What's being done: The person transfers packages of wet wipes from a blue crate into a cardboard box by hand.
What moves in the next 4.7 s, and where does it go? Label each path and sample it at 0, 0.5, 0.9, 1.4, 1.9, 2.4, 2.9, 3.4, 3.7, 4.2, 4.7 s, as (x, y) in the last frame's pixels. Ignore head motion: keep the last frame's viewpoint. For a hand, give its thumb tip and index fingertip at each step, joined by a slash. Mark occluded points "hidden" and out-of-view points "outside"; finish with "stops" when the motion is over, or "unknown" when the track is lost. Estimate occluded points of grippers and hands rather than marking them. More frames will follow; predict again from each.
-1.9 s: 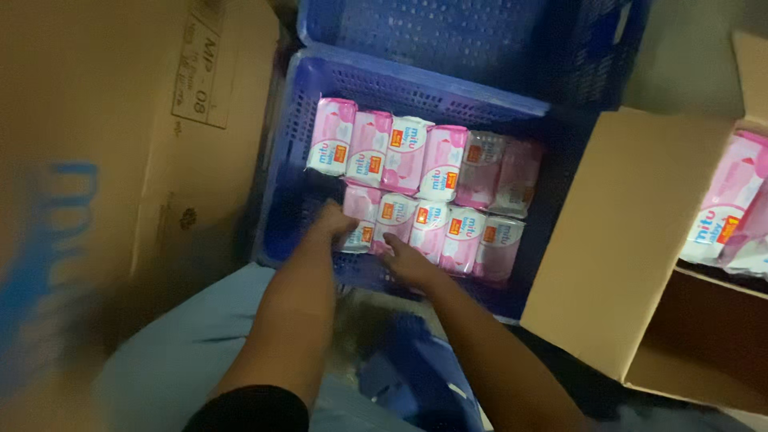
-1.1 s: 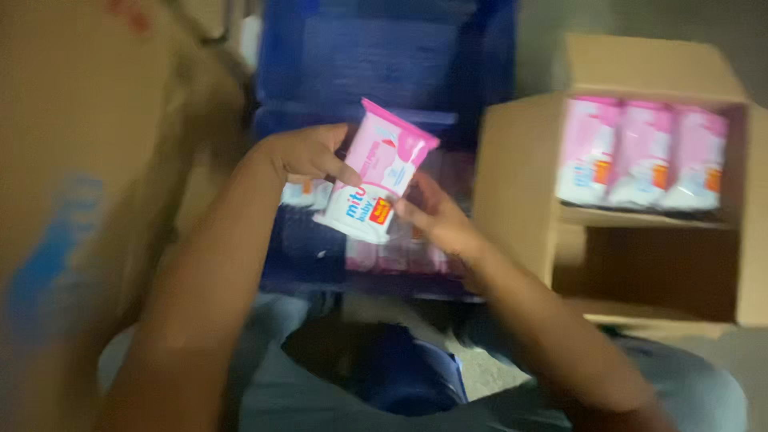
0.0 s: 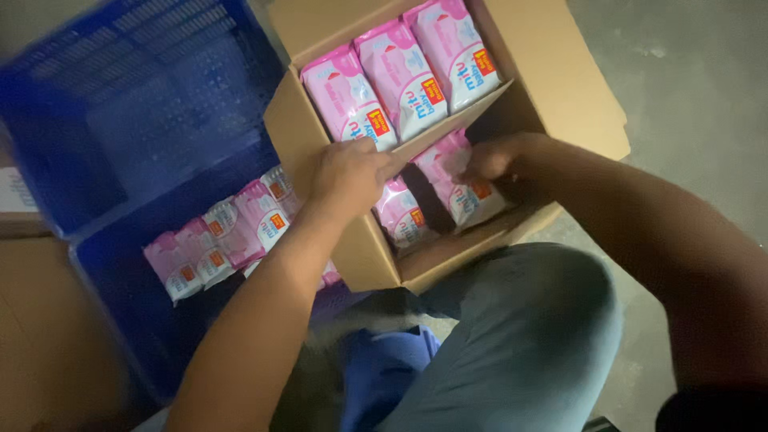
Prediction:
pink wet wipes pack: (458, 180) (440, 197) (435, 202) (432, 194) stops
pink wet wipes pack: (172, 266) (172, 266) (172, 266) (172, 266) (172, 266) (170, 269) (150, 268) (92, 294) (108, 327) (328, 229) (535, 174)
left hand: (383, 169)/(391, 167) (380, 168)/(388, 165) (378, 168)/(386, 162) (371, 181)/(373, 178) (170, 284)/(172, 279) (172, 276)/(191, 275) (153, 265)/(160, 266) (92, 315)/(84, 291) (85, 356)/(88, 305) (214, 197)/(251, 127) (385, 194)/(396, 167)
right hand: (456, 179)/(481, 187) (452, 190)/(459, 187) (431, 198)/(436, 195) (427, 205)/(443, 208) (293, 250)/(290, 223) (297, 256)/(291, 229) (294, 257)/(287, 228) (300, 253)/(296, 223) (286, 254)/(286, 223) (348, 264)/(337, 188) (522, 179)/(540, 151)

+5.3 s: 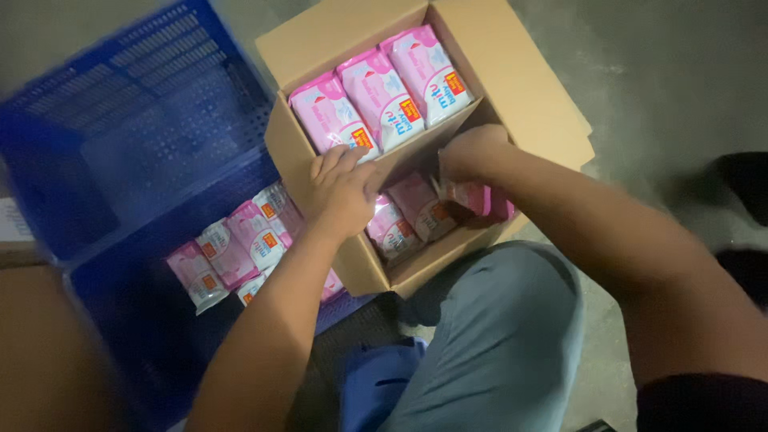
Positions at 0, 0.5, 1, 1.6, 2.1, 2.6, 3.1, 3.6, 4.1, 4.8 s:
pink wet wipes pack: (478, 196) (471, 188) (456, 186) (448, 187) (441, 183) (448, 191) stops
pink wet wipes pack: (197, 276) (197, 276) (197, 276) (197, 276) (197, 276) (197, 276) (197, 276) (193, 281) (132, 298) (332, 173)
left hand: (370, 190)/(377, 174) (370, 188)/(377, 173) (372, 184)/(380, 169) (369, 188)/(379, 172) (369, 187)/(378, 173) (352, 203)/(353, 192) (169, 298)/(168, 291) (206, 291)/(208, 290) (166, 300)/(162, 299) (342, 211)/(329, 177)
right hand: (458, 175)/(465, 169) (454, 161)/(461, 166) (463, 179)/(468, 179) (454, 188)/(457, 179) (451, 218)/(451, 189) (362, 202)/(352, 180) (253, 241)/(258, 202) (253, 253)/(244, 230) (251, 246)/(241, 224) (342, 194)/(370, 138)

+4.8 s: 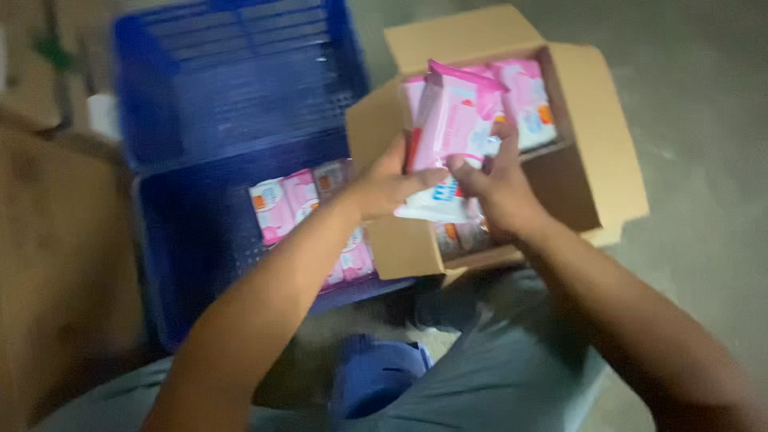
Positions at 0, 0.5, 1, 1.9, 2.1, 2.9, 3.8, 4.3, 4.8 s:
pink wet wipes pack: (451, 142) (561, 197) (446, 217) (437, 230) (447, 228) stops
pink wet wipes pack: (271, 211) (271, 211) (271, 211) (271, 211) (271, 211) (271, 211) (258, 207) (307, 181) (533, 168)
left hand: (451, 175)/(435, 150) (438, 173)/(448, 177) (443, 171)/(453, 171) (441, 174)/(443, 174) (428, 171)/(431, 166) (255, 229)/(250, 226) (261, 213)/(250, 211) (308, 200)/(319, 169) (483, 173)/(484, 148)
right hand: (452, 162)/(478, 129) (563, 188)/(570, 191) (454, 220)/(462, 225) (446, 212)/(459, 214) (440, 189)/(448, 184) (369, 220)/(370, 192) (363, 215)/(362, 192) (376, 212)/(378, 199) (542, 173)/(527, 156)

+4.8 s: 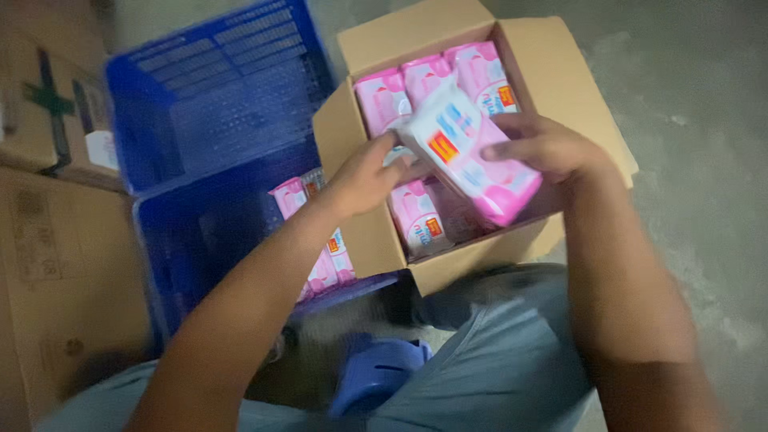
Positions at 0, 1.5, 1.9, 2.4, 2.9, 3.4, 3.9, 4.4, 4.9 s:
pink wet wipes pack: (468, 154) (454, 203) (460, 205) stops
pink wet wipes pack: (289, 199) (289, 199) (289, 199) (289, 199) (286, 213) (209, 210) (412, 164) (524, 189) (509, 187)
left hand: (423, 164)/(427, 139) (406, 171)/(420, 167) (319, 194)/(326, 185) (284, 230)/(282, 224) (295, 217)/(293, 222) (220, 225)/(234, 200) (320, 174)/(327, 151) (415, 178)/(430, 161) (418, 180)/(431, 159)
right hand: (475, 157)/(467, 142) (462, 193)/(467, 191) (338, 188)/(346, 172) (304, 219)/(322, 217) (326, 220)/(335, 215) (224, 217)/(261, 190) (410, 159)/(410, 129) (517, 179)/(550, 192) (500, 168)/(517, 169)

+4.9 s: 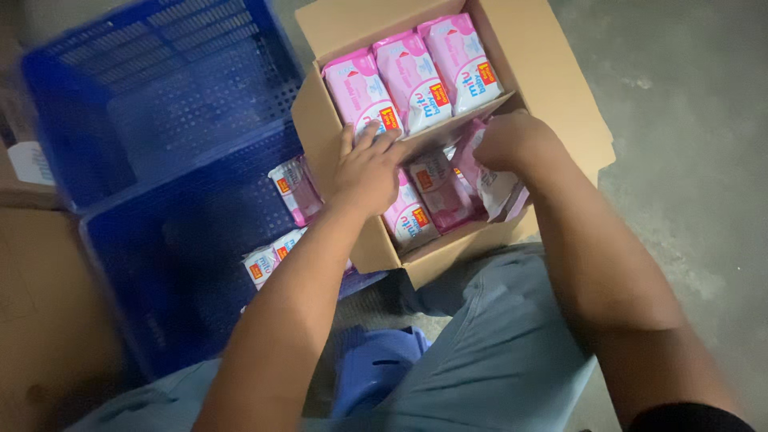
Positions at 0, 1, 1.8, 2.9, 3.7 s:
pink wet wipes pack: (490, 172) (476, 174) (476, 156) hidden (406, 186)
left hand: (394, 172)/(406, 148) (393, 176)/(404, 153) (401, 174)/(406, 154) (229, 242)/(222, 227) (274, 274)/(260, 274)
right hand: (479, 152)/(495, 151) (477, 154)/(485, 152) (466, 172)/(470, 150) (335, 185)/(334, 156) (298, 251)/(300, 230)

